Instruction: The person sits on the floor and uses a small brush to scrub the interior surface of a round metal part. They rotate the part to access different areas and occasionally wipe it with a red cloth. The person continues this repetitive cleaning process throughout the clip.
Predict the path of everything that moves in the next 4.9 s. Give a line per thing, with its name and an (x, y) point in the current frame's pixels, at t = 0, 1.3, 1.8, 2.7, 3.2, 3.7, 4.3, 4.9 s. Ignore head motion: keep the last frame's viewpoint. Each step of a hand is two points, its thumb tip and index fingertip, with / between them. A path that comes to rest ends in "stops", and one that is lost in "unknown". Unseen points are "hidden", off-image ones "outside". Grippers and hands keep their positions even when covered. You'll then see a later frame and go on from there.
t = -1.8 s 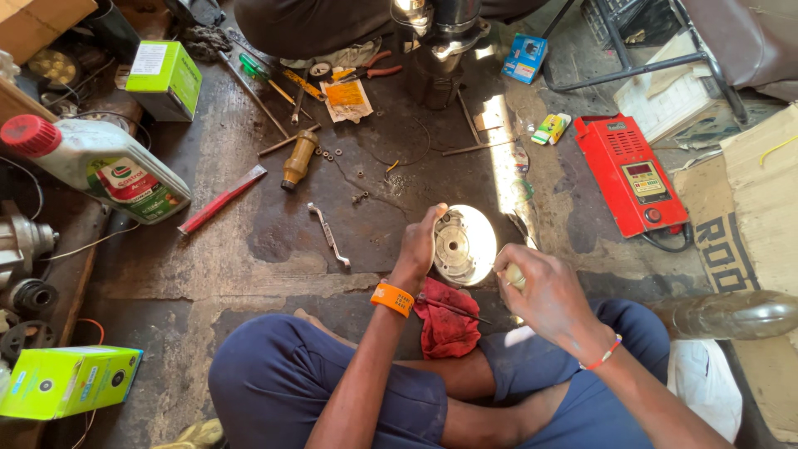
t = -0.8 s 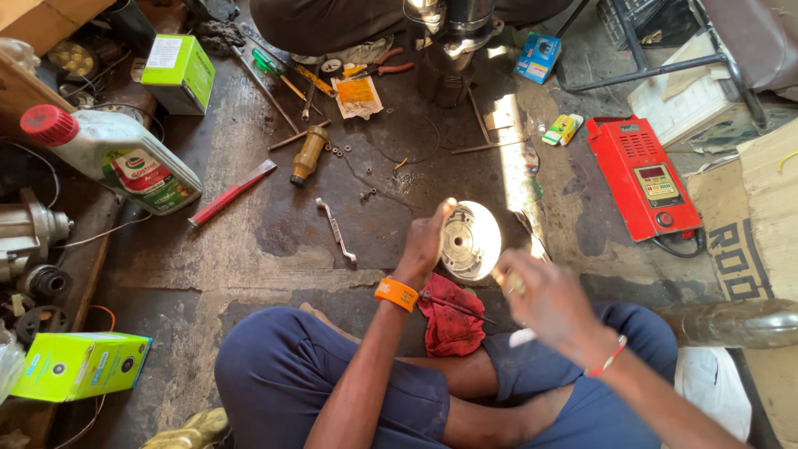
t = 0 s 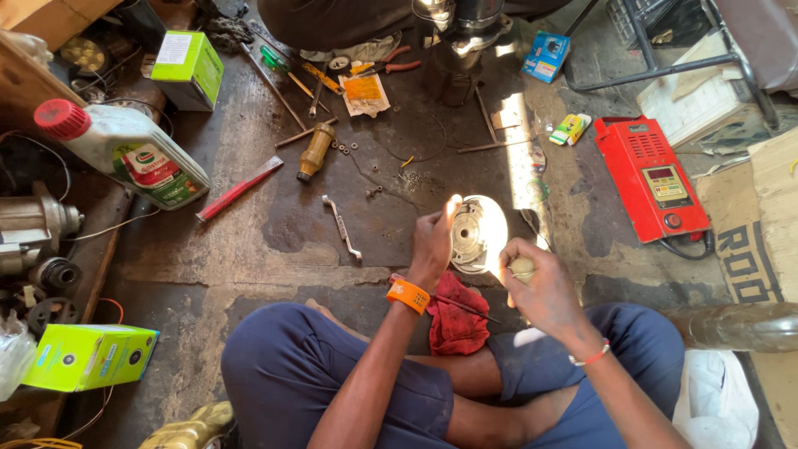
round metal housing cover: (476, 234) (482, 235) (482, 235) (489, 241) (491, 244) (492, 244) stops
beige-handled tool with thin metal shaft: (520, 268) (638, 286) (640, 268) (590, 263) (565, 248) (566, 246) (567, 246) (547, 248)
left hand: (453, 200)/(465, 226) (447, 198)/(469, 204) (445, 199)/(469, 204) (452, 203)/(477, 209) (451, 205)/(476, 206) (452, 205)/(479, 208) stops
right hand: (504, 272)/(504, 271) (621, 267)/(630, 265) (644, 285)/(629, 259) (559, 252)/(572, 248) (540, 236)/(554, 236) (537, 234)/(552, 235) (540, 235)/(556, 237) (523, 235)/(538, 234)

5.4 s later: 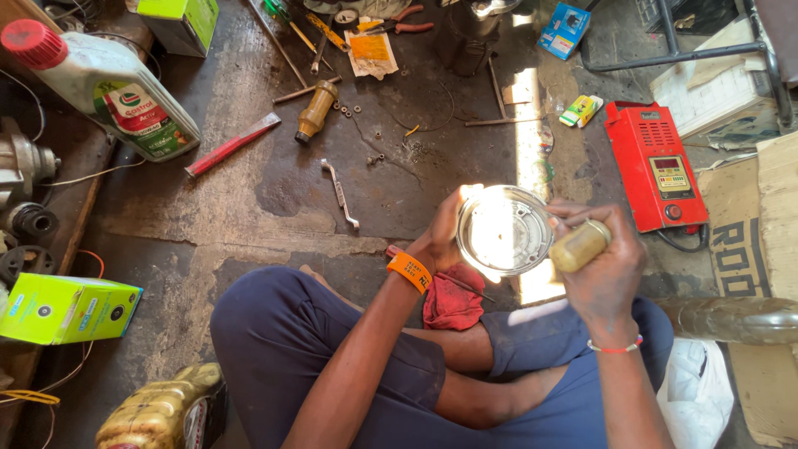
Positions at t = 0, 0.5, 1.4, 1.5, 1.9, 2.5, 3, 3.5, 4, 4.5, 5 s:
round metal housing cover: (504, 231) (502, 234) (500, 234) (500, 233) (498, 232) (498, 236) (498, 238) (498, 239) (496, 240) (492, 247) (511, 241)
beige-handled tool with thin metal shaft: (580, 242) (562, 238) (545, 236) (545, 235) (545, 233) (550, 235) (552, 239) (549, 241) (545, 246) (556, 253) (577, 257)
left hand: (470, 185)/(509, 198) (474, 188)/(511, 201) (471, 188)/(504, 199) (469, 188)/(504, 200) (469, 186)/(504, 197) (477, 189)/(506, 203) (476, 191)/(505, 206) (476, 190)/(502, 205) (476, 192)/(504, 210) (480, 195)/(501, 212) (481, 200)/(497, 220)
right hand: (554, 221)/(574, 223) (534, 220)/(551, 221) (520, 222)/(537, 217) (525, 220)/(539, 215) (520, 216)/(535, 214) (520, 221)/(534, 219) (525, 225)/(536, 223) (524, 228)/(540, 225) (523, 233)/(537, 227) (536, 235)/(547, 230) (552, 240)/(566, 245)

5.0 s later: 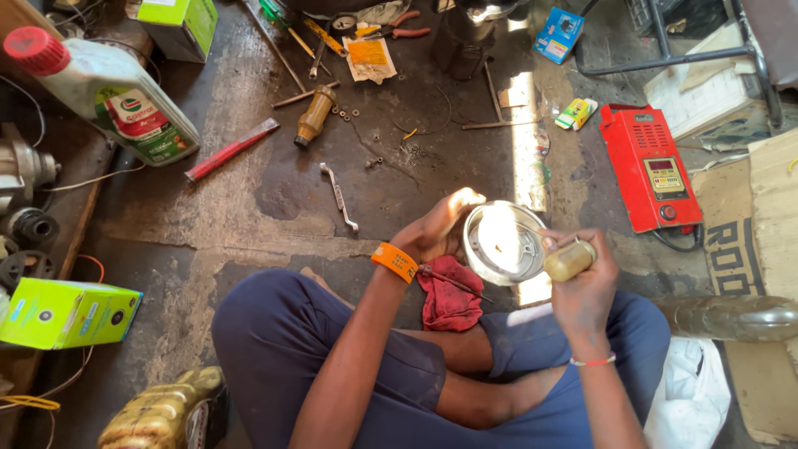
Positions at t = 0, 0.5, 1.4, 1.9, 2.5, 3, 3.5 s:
round metal housing cover: (505, 243) (513, 220) (489, 224) stops
beige-handled tool with thin metal shaft: (570, 258) (558, 270) (563, 245) (564, 258) (567, 270) (567, 269) (589, 258)
left hand: (474, 202)/(491, 223) (475, 196)/(491, 203) (452, 184)/(483, 188) (452, 180)/(489, 184) (454, 178)/(485, 185) (450, 178)/(480, 186) (456, 175)/(488, 184)
right hand: (545, 241)/(559, 246) (545, 246)/(553, 244) (547, 248)/(532, 237) (531, 249)/(528, 242) (534, 254)/(530, 248) (533, 252)/(533, 250) (545, 248)/(550, 245)

